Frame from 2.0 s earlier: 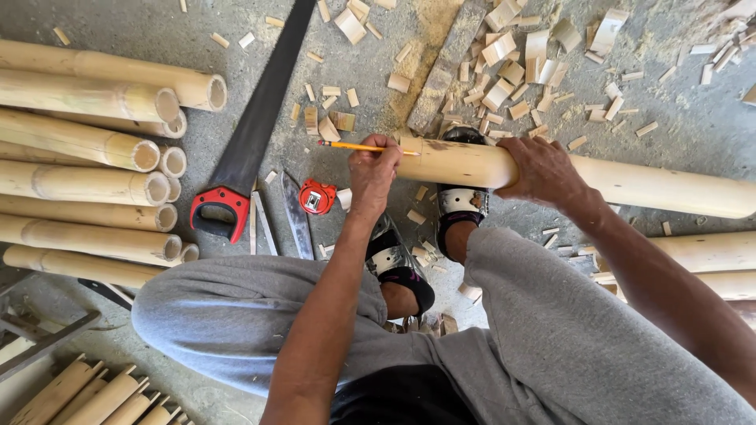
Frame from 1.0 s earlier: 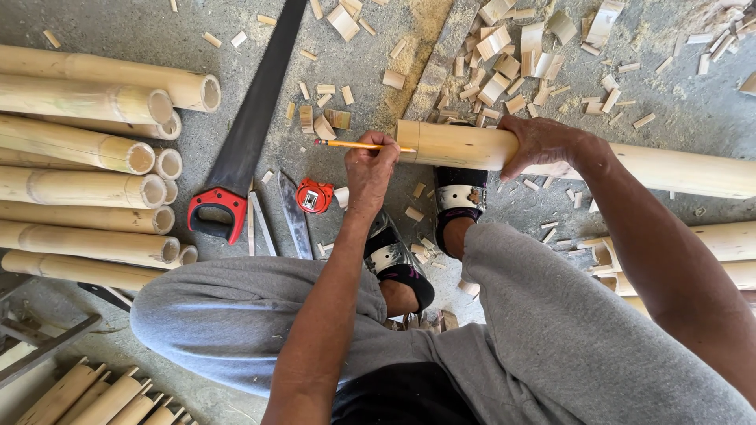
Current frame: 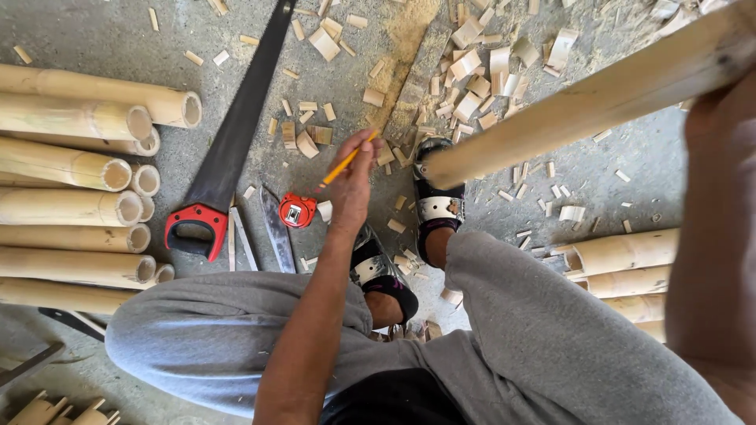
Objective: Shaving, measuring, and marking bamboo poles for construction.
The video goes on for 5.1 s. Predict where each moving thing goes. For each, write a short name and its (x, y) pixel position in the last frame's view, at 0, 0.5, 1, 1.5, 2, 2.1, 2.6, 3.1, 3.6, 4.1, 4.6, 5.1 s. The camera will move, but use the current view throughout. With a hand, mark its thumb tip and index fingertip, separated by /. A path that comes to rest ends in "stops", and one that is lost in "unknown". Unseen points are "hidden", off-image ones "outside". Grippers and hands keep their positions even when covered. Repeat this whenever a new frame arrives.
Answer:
yellow pencil: (348, 161) (371, 156) (351, 153) (358, 155) (358, 155) (358, 155) (358, 168) (358, 160) (357, 164) (355, 161) (354, 166) (350, 157)
bamboo pole: (597, 102) (550, 183) (552, 184) (551, 187) (551, 186) (551, 186) (555, 178) (556, 191) (557, 172) (551, 181) (555, 165) (552, 177)
left hand: (368, 146)/(371, 131) (388, 141)/(392, 130) (375, 149)/(377, 148) (386, 156)/(383, 155) (387, 155)/(386, 156) (388, 156)/(387, 157) (387, 172)/(385, 173) (386, 161)/(385, 162) (385, 165)/(384, 166) (383, 161)/(382, 162) (383, 166)/(382, 167) (381, 155)/(379, 157)
right hand: (694, 68)/(684, 56) (572, 180)/(549, 197) (482, 200)/(484, 158) (481, 203)/(485, 160) (478, 203)/(483, 160) (479, 203)/(484, 161) (475, 196)/(485, 149) (478, 215)/(475, 168) (485, 193)/(482, 149) (474, 205)/(470, 159) (479, 191)/(482, 138) (478, 203)/(473, 153)

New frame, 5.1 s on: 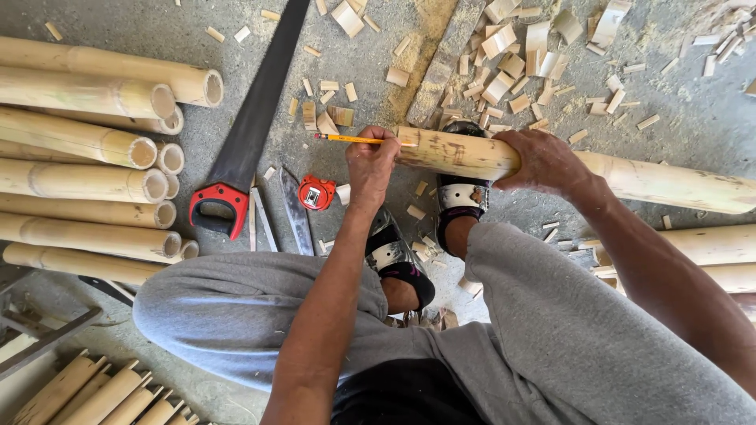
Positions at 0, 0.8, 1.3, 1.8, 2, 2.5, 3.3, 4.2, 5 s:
yellow pencil: (365, 141) (364, 142) (361, 152) (365, 150) (367, 156) (368, 154) (330, 172) (297, 179) (363, 192)
bamboo pole: (579, 171) (579, 166) (578, 162) (579, 163) (579, 161) (582, 158) (576, 167) (602, 140) (502, 162)
left hand: (397, 140)/(395, 141) (394, 142)/(393, 144) (394, 152)/(392, 153) (395, 151)/(395, 154) (397, 156)/(396, 158) (397, 153)/(397, 156) (353, 163)/(349, 163) (328, 164)/(331, 164) (401, 161)/(415, 151)
right hand: (496, 194)/(495, 141) (499, 191)/(497, 138) (497, 185)/(501, 133) (502, 190)/(499, 139) (505, 189)/(500, 138) (510, 184)/(500, 136) (617, 208)/(619, 159) (672, 199)/(615, 179) (473, 258)/(498, 242)

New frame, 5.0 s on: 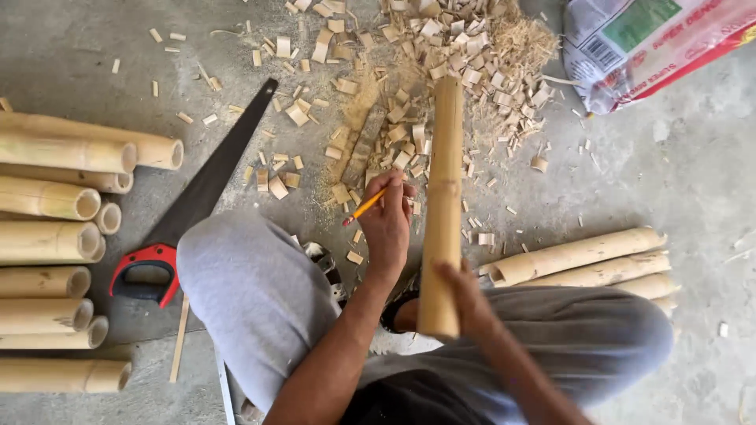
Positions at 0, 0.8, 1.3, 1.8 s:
yellow pencil: (369, 203) (398, 191) (434, 234) (467, 235)
bamboo pole: (444, 198) (465, 182) (493, 162) (503, 178)
left hand: (396, 180)/(402, 176) (426, 172)/(432, 166) (478, 238)/(477, 234) (507, 254)/(501, 254)
right hand: (436, 261)/(446, 260) (459, 244)/(449, 241) (496, 215)/(466, 216) (508, 232)/(470, 232)

